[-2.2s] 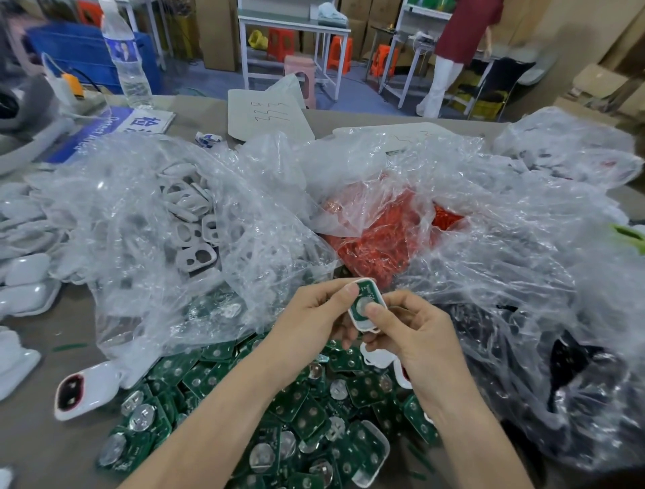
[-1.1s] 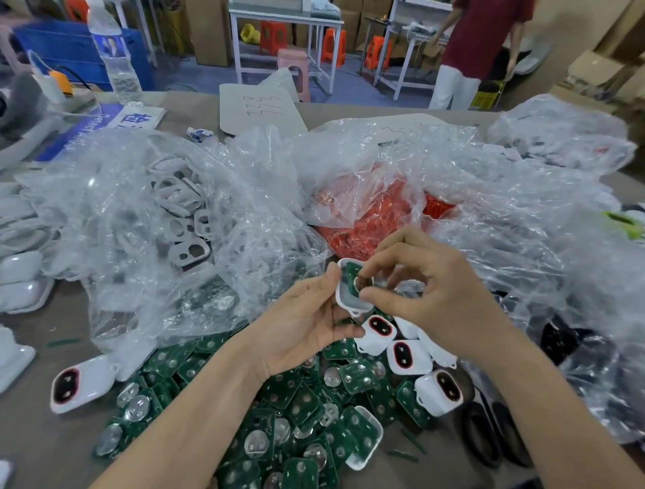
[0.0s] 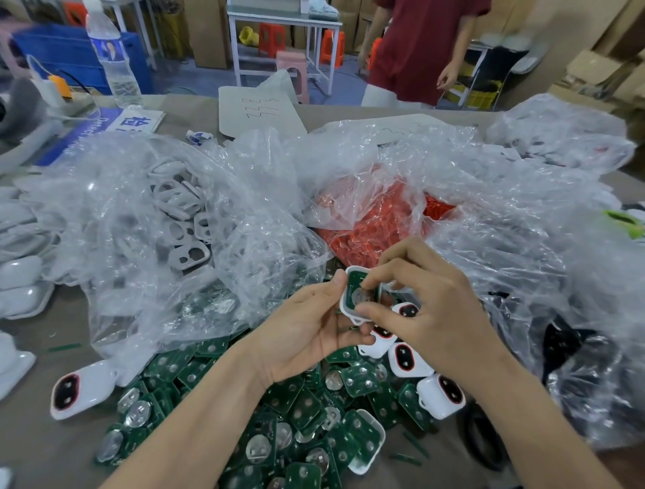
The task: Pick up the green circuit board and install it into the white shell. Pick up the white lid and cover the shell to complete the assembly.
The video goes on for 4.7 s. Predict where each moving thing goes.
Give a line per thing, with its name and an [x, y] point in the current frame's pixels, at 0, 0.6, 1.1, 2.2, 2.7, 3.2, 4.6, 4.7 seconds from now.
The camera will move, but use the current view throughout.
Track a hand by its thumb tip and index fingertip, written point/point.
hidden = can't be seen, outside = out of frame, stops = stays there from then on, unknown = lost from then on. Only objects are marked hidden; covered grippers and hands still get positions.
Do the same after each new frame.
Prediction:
green circuit board: [359, 292] [361, 296] [359, 290] [348, 286] [349, 288] [361, 284] [345, 284] [343, 284]
white shell with red-rimmed black window: [359, 295] [361, 300] [359, 293] [348, 289] [349, 291] [361, 286] [343, 290] [344, 287]
left hand: [349, 267]/[383, 296] [364, 301]/[384, 291] [365, 299]/[382, 278] [353, 291]/[367, 276] [351, 290]/[363, 278] [357, 293]/[361, 283] [342, 297]/[352, 281] [346, 292]/[354, 270]
right hand: [357, 306]/[369, 291] [368, 293]/[369, 280] [364, 287]/[362, 272] [354, 280]/[353, 273] [351, 225]/[348, 222] [26, 376]/[43, 352] unknown

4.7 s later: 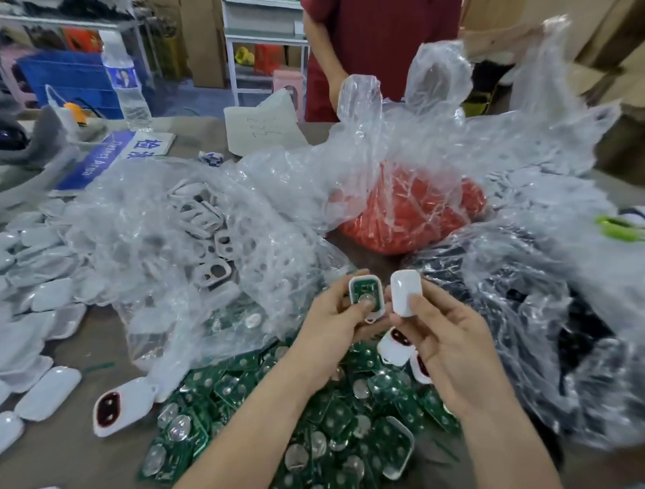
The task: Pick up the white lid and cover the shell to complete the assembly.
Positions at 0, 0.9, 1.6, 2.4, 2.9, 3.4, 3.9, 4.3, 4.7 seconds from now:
green circuit board: [366, 295] [361, 289] [361, 290] [373, 299] [383, 329] hidden hidden hidden hidden
white shell with red-rimmed black window: [367, 298] [360, 292] [361, 292] [373, 301] [386, 332] [400, 344] [402, 336] [407, 322] [409, 323]
white plastic lid: [406, 292] [402, 307] [400, 308] [404, 311] [413, 327] [404, 341] [404, 333] [408, 319] [410, 320]
left hand: [369, 304]/[375, 282] [364, 297]/[372, 270] [364, 298]/[373, 271] [377, 307]/[383, 279] [397, 345]/[416, 316] [402, 370]/[420, 328] [404, 341]/[420, 328] [405, 329]/[406, 303] [407, 327]/[414, 302]
right hand: [410, 301]/[395, 282] [400, 325]/[404, 292] [401, 327]/[402, 297] [392, 328]/[399, 298] [416, 339]/[395, 308] [402, 357]/[385, 319] [403, 349]/[387, 310] [410, 336]/[407, 302] [411, 330]/[409, 308]

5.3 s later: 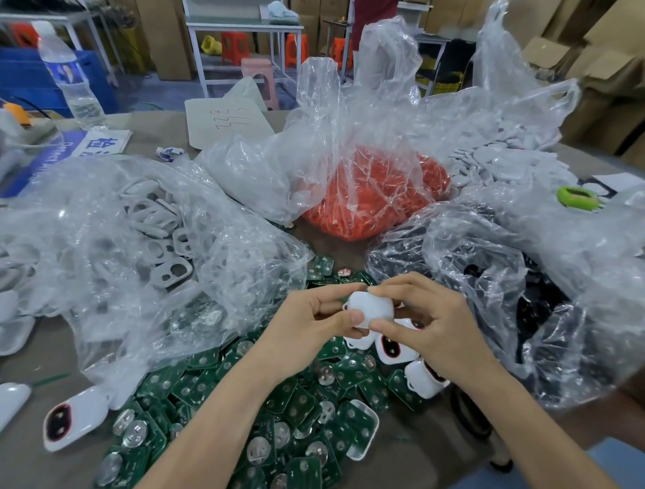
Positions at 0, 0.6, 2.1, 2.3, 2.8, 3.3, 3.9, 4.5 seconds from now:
white shell with red-rimmed black window: [370, 312] [368, 310] [364, 293] [364, 293] [354, 294] [352, 299] [355, 307] [350, 306]
white plastic lid: [370, 309] [368, 308] [365, 290] [366, 290] [376, 283] [394, 288] [385, 311] [382, 316]
left hand: [363, 313]/[368, 282] [357, 305]/[364, 302] [353, 291]/[355, 299] [356, 294]/[355, 301] [348, 289]/[368, 294] [343, 295]/[361, 284] [350, 311]/[369, 291] [348, 305]/[360, 290]
right hand: [367, 323]/[367, 294] [373, 308]/[371, 297] [355, 316]/[366, 263] [355, 319]/[367, 268] [368, 302]/[375, 249] [385, 305]/[390, 260] [376, 327]/[365, 292] [376, 338]/[362, 302]

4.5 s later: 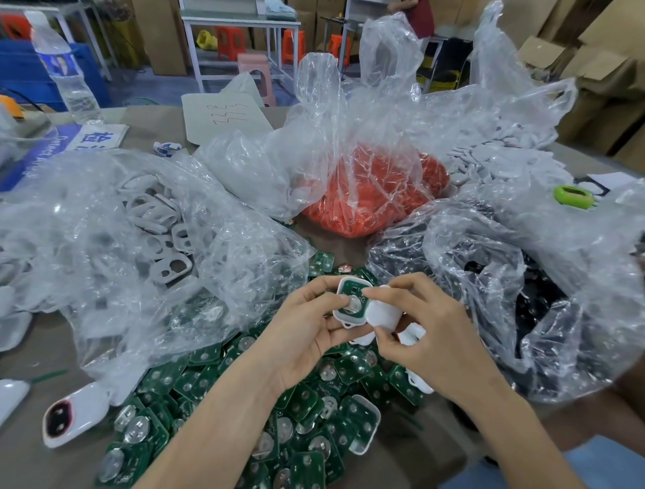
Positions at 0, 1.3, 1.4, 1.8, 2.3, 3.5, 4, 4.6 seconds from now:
white shell with red-rimmed black window: [352, 301] [364, 299] [363, 296] [365, 296] [361, 287] [371, 293] [375, 289] [384, 306]
white plastic lid: [384, 312] [365, 297] [364, 294] [365, 294] [361, 285] [371, 296] [375, 287] [384, 305]
left hand: [349, 301]/[362, 286] [362, 301]/[371, 278] [362, 299]/[372, 274] [374, 306]/[377, 273] [374, 297]/[366, 282] [361, 300]/[368, 290] [368, 296]/[374, 285] [370, 307]/[370, 292]
right hand: [378, 333]/[364, 297] [356, 319]/[361, 285] [355, 317]/[360, 281] [376, 295]/[371, 285] [372, 289]/[370, 278] [375, 296]/[374, 281] [381, 299]/[383, 279] [391, 327]/[386, 305]

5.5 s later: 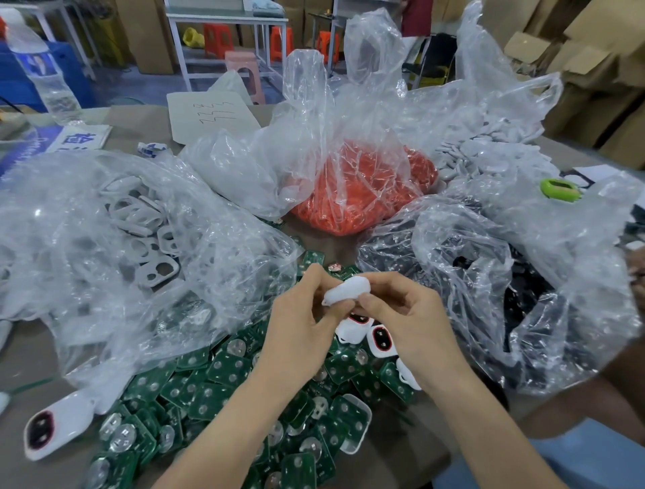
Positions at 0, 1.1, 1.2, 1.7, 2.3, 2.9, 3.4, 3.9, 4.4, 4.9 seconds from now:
white shell with red-rimmed black window: [347, 291] [363, 282] [353, 278] [349, 289] [352, 296] [354, 302] [352, 296] [347, 297] [365, 291] [363, 295]
white plastic lid: [347, 289] [363, 280] [354, 277] [349, 288] [352, 295] [354, 300] [352, 295] [347, 295] [365, 293] [363, 297]
left hand: [351, 299]/[345, 296] [344, 292]/[363, 279] [340, 295]/[361, 279] [348, 295]/[353, 283] [343, 292]/[355, 279] [346, 289]/[350, 297] [347, 290]/[356, 282] [341, 280]/[354, 281] [354, 300]/[363, 263] [353, 300]/[364, 272]
right hand: [355, 296]/[352, 281] [370, 286]/[368, 269] [377, 291]/[367, 271] [364, 291]/[358, 274] [354, 293]/[351, 276] [355, 293]/[358, 295] [354, 287]/[353, 285] [344, 291]/[350, 288] [377, 297]/[379, 267] [368, 299]/[368, 287]

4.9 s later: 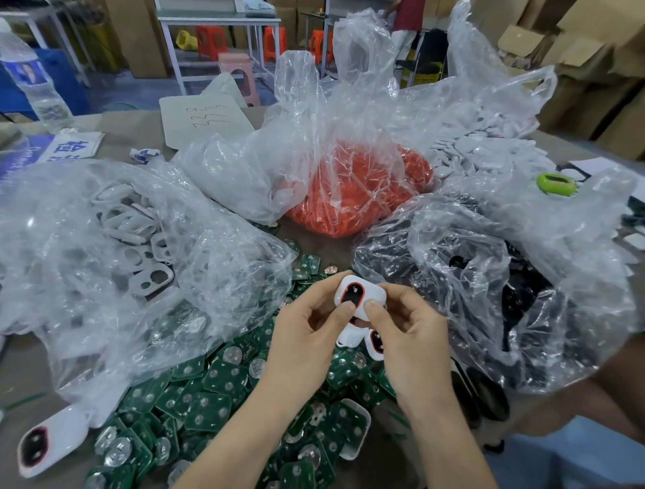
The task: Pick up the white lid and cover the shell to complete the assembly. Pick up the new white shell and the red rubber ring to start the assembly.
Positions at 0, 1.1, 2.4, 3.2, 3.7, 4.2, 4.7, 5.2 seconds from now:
white shell with red-rimmed black window: [360, 297] [358, 304] hidden [417, 329] stops
white plastic lid: [360, 299] [358, 306] hidden [416, 328] stops
empty white shell with cutouts: hidden hidden hidden [300, 265] [302, 262] [321, 253] [328, 261] [336, 273]
clear plastic bag of red rings: [358, 180] [358, 180] [358, 180] [357, 178] [348, 186] [350, 185] [352, 185] [378, 175]
left hand: [349, 304]/[359, 276] [360, 313]/[368, 292] [161, 253]/[168, 255] [297, 252]/[307, 246] [291, 248]/[305, 240] [313, 258]/[322, 240] [336, 275]/[333, 260] [340, 281]/[332, 271]
right hand: [364, 302]/[364, 291] [367, 314]/[365, 304] [354, 286]/[348, 281] [358, 89]/[349, 98] [334, 175]/[341, 171] [377, 168]/[365, 173] [364, 155]/[372, 163] [344, 240]/[340, 215]

